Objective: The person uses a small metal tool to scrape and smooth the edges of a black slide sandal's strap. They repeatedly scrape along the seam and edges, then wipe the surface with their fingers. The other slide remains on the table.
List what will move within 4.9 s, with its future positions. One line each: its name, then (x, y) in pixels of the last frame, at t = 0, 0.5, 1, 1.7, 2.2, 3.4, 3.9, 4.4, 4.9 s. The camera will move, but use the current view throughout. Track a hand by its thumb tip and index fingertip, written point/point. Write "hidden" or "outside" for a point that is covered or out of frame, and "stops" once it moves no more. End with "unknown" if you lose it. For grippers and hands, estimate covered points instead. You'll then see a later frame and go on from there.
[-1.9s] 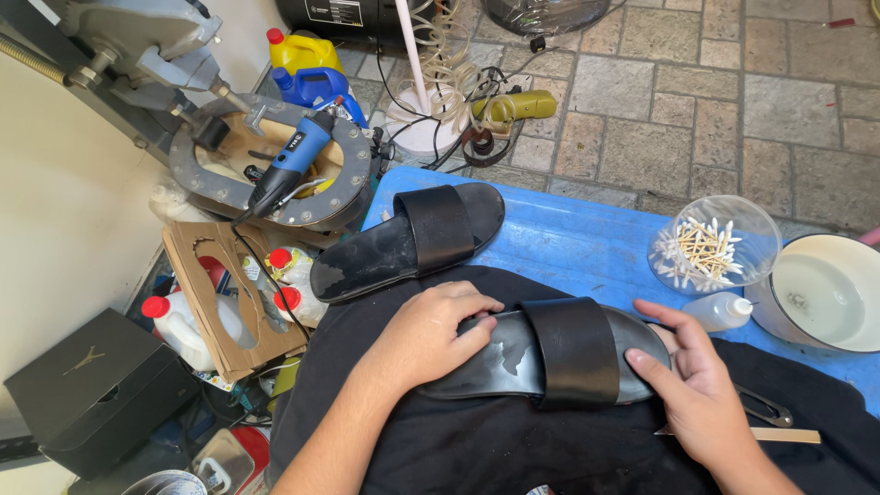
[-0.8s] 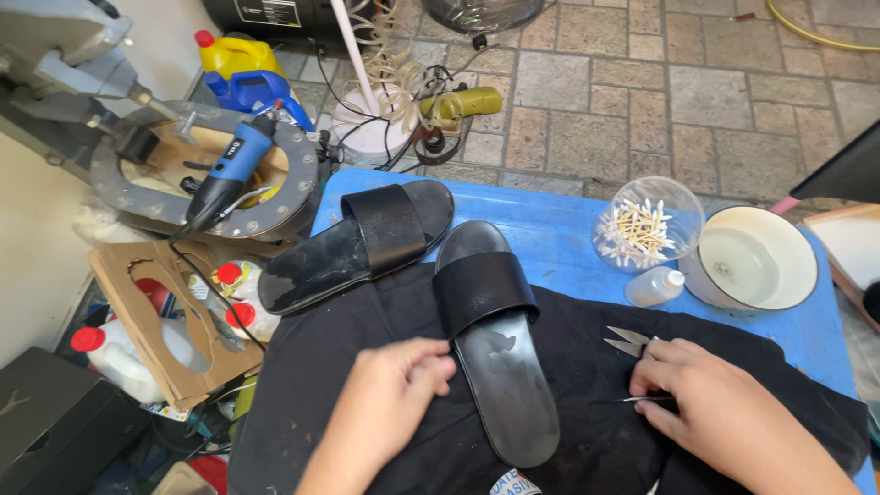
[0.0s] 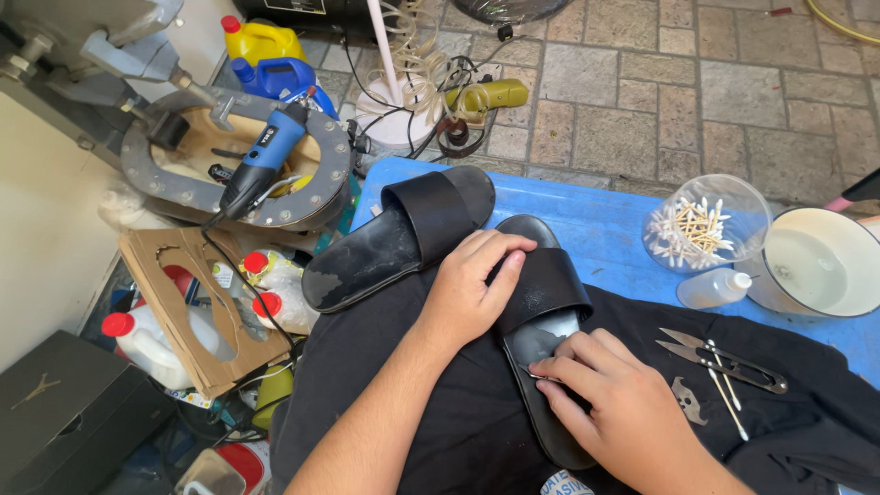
small metal blade tool: (553, 381) (552, 382) (549, 380) hidden hidden hidden hidden (547, 379) (571, 353)
left hand: (519, 255)/(528, 246) (520, 256)/(529, 246) (521, 256)/(530, 246) (522, 256)/(531, 245) (522, 255)/(531, 244) (520, 256)/(529, 245) (520, 256)/(528, 244) (520, 257)/(529, 245) (542, 296)/(539, 255)
right hand: (545, 393)/(541, 374) (544, 391)/(538, 367) (543, 390)/(532, 369) (537, 394)/(529, 368) (535, 387)/(528, 361) (538, 391)/(524, 367) (535, 384)/(526, 364) (541, 390)/(533, 367) (574, 372)/(568, 343)

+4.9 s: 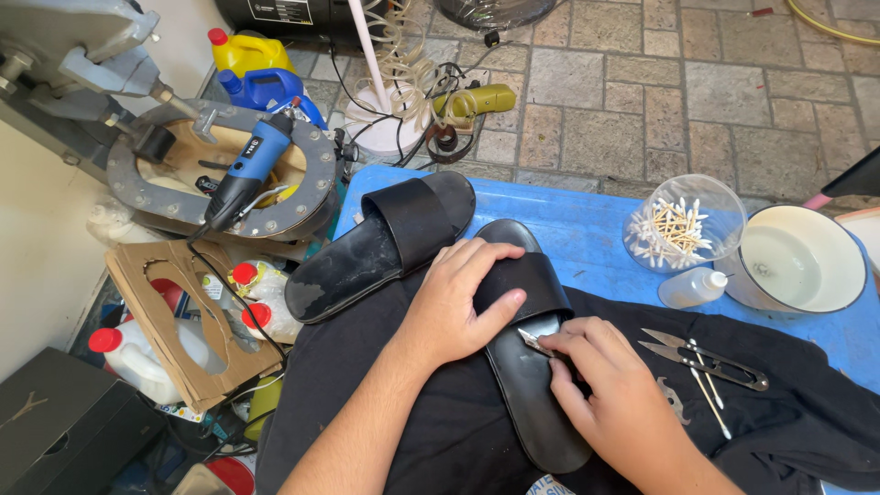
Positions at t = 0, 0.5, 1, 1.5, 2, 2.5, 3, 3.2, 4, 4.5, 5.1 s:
small metal blade tool: (547, 352) (542, 374) (539, 362) (540, 355) (538, 363) (524, 363) (525, 359) (524, 359) (524, 360) (520, 357) (533, 361)
left hand: (520, 297)/(515, 256) (506, 266)/(489, 259) (504, 269)/(498, 262) stops
right hand: (553, 371)/(547, 342) (547, 392)/(542, 368) (558, 390)/(543, 358) (553, 380)/(543, 351) (549, 383)/(543, 357) (524, 377)/(521, 348) (520, 370)/(507, 339) (524, 370)/(508, 335) (523, 371)/(510, 336) (525, 372)/(511, 334) (531, 373)/(524, 335)

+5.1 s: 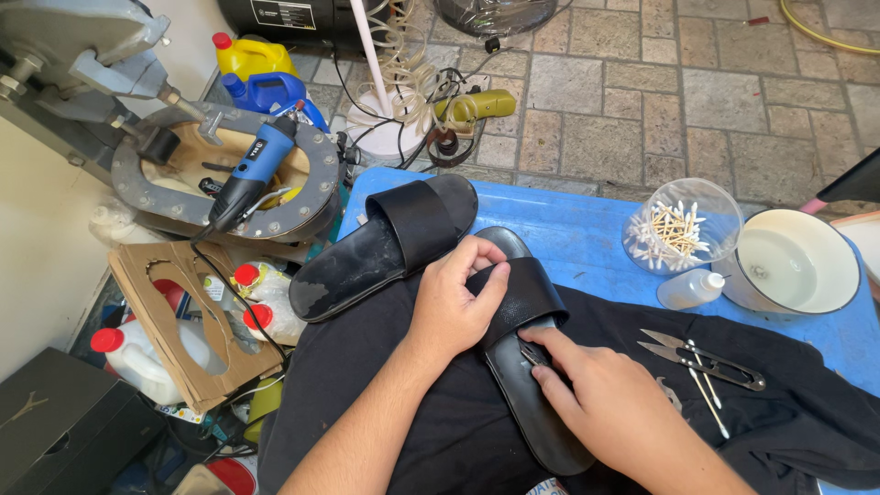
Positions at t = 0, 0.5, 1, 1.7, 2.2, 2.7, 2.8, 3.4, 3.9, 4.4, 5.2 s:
black slide sandal: (528, 346) (528, 345) (527, 347) (528, 346) (527, 346) (528, 345) (535, 345) (545, 345) (547, 348) (540, 352) (520, 332)
small metal blade tool: (533, 359) (531, 359) (531, 358) (529, 357) (529, 358) (569, 353) (577, 353) (625, 348) (629, 344) (616, 353) (680, 360)
left hand: (505, 268)/(499, 263) (505, 268)/(499, 264) (504, 269)/(500, 263) (506, 269)/(500, 261) (506, 269)/(500, 262) (517, 357)/(529, 272) (508, 356)/(532, 268) (536, 335)/(522, 246) (544, 331)/(515, 247) (498, 318)/(521, 260) (473, 302)/(488, 257)
right hand: (531, 371)/(524, 333) (527, 371)/(520, 336) (533, 371)/(516, 337) (533, 372)/(520, 333) (533, 372)/(520, 335) (543, 381)/(530, 340) (564, 383)/(548, 339) (614, 358)/(623, 313) (618, 355)/(621, 320) (608, 362)/(613, 340) (704, 369)/(694, 353)

